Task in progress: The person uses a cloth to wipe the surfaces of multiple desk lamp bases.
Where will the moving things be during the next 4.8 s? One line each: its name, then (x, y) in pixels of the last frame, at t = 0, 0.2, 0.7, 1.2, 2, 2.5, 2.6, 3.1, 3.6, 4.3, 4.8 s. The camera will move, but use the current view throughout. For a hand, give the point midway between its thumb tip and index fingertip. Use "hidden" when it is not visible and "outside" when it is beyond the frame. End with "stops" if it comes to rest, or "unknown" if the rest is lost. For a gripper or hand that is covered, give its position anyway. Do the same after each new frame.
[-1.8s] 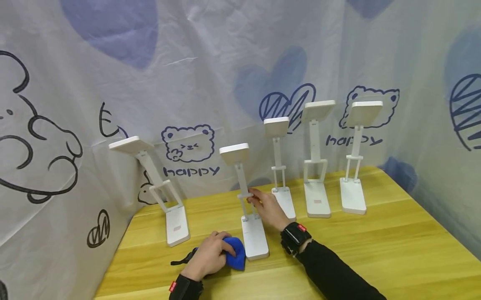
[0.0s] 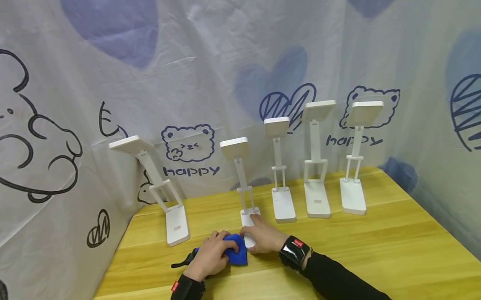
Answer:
blue cloth: (234, 250) (234, 250) (234, 250) (234, 251) (218, 247) (197, 241) (192, 240) (166, 245) (158, 252) (167, 252) (172, 252)
white desk lamp with narrow head: (244, 188) (241, 185) (235, 178) stops
left hand: (231, 247) (231, 247) (231, 247) (231, 248) (216, 247) (193, 242) (189, 239) (167, 234) (158, 242) (170, 242) (172, 245)
right hand: (244, 239) (242, 234) (238, 225) (237, 222) (236, 222) (215, 238) (213, 240) (203, 245) (193, 240) (189, 238) (189, 240)

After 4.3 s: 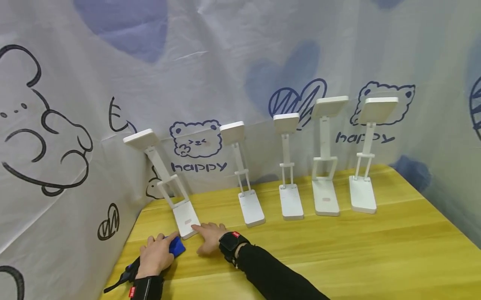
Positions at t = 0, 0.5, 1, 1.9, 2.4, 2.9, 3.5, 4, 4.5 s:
blue cloth: (175, 247) (179, 247) (188, 252) stops
white desk lamp with wide head: (168, 179) (169, 180) (180, 184) (184, 186) (194, 191) (195, 191) (196, 193) (207, 199) (221, 204)
left hand: (178, 237) (180, 240) (188, 243) stops
right hand: (196, 234) (197, 236) (209, 231) (198, 238) (207, 248) (205, 206) (203, 189) (213, 192) (227, 199)

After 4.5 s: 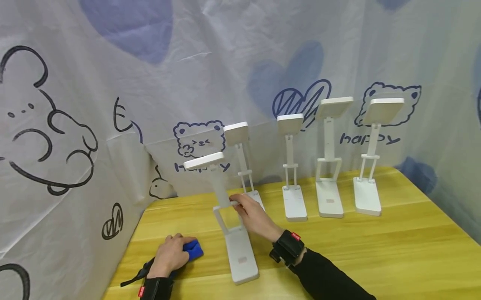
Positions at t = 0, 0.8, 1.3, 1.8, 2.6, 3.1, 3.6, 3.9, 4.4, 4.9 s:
blue cloth: (192, 250) (192, 250) (193, 249) (210, 237) (237, 231) (263, 227) (279, 227) (282, 228) (281, 240) (282, 231)
white desk lamp with wide head: (225, 205) (257, 202) (272, 193) stops
left hand: (192, 239) (192, 239) (193, 239) (210, 231) (238, 228) (264, 227) (275, 221) (277, 226) (275, 237) (277, 231)
right hand: (230, 200) (261, 197) (276, 192) (278, 202) stops

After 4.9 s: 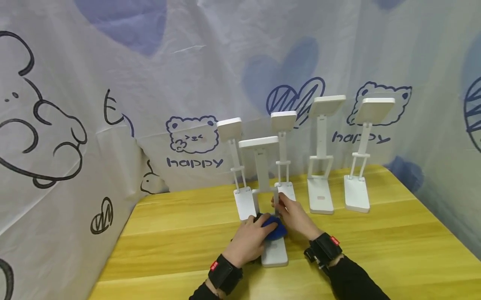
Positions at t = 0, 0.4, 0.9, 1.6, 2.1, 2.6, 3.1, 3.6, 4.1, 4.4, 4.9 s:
blue cloth: (274, 227) (274, 225) (274, 238) (262, 237) (277, 227) (279, 251) (257, 254) (265, 228) (271, 225) (275, 229) (274, 245)
left hand: (268, 227) (268, 226) (268, 233) (256, 228) (270, 224) (273, 243) (251, 242) (258, 222) (265, 222) (269, 226) (267, 236)

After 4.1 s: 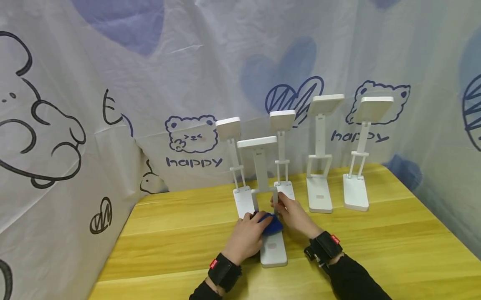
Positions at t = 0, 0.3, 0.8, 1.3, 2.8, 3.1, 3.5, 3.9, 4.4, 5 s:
blue cloth: (271, 224) (275, 228) (273, 244) (261, 252) (278, 233) (279, 245) (271, 250) (259, 244) (264, 227) (275, 225)
left hand: (265, 221) (269, 225) (266, 236) (255, 242) (273, 226) (274, 236) (266, 242) (254, 236) (258, 222) (270, 222)

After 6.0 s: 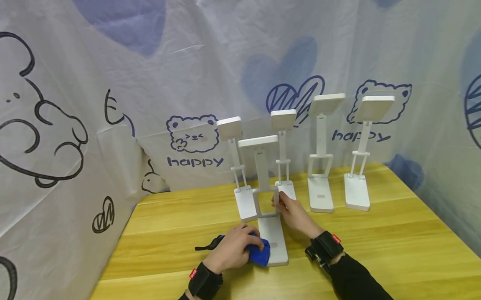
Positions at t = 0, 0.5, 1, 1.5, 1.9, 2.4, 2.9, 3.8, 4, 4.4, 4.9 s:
blue cloth: (258, 252) (238, 252) (219, 247) (216, 247) (214, 247) (203, 243) (196, 244) stops
white desk lamp with wide head: (265, 189) (265, 189) (264, 189) (264, 189) (263, 190) (253, 199) (236, 202) (208, 187) (205, 182) (204, 182) (200, 175)
left hand: (253, 243) (234, 241) (217, 239) (215, 240) (214, 239) (204, 237) (197, 237) (194, 241) (195, 241) unknown
right hand: (271, 199) (271, 199) (272, 208) (263, 236) (261, 255) (261, 267) (247, 269) (217, 245) (214, 239) (217, 237) (216, 226)

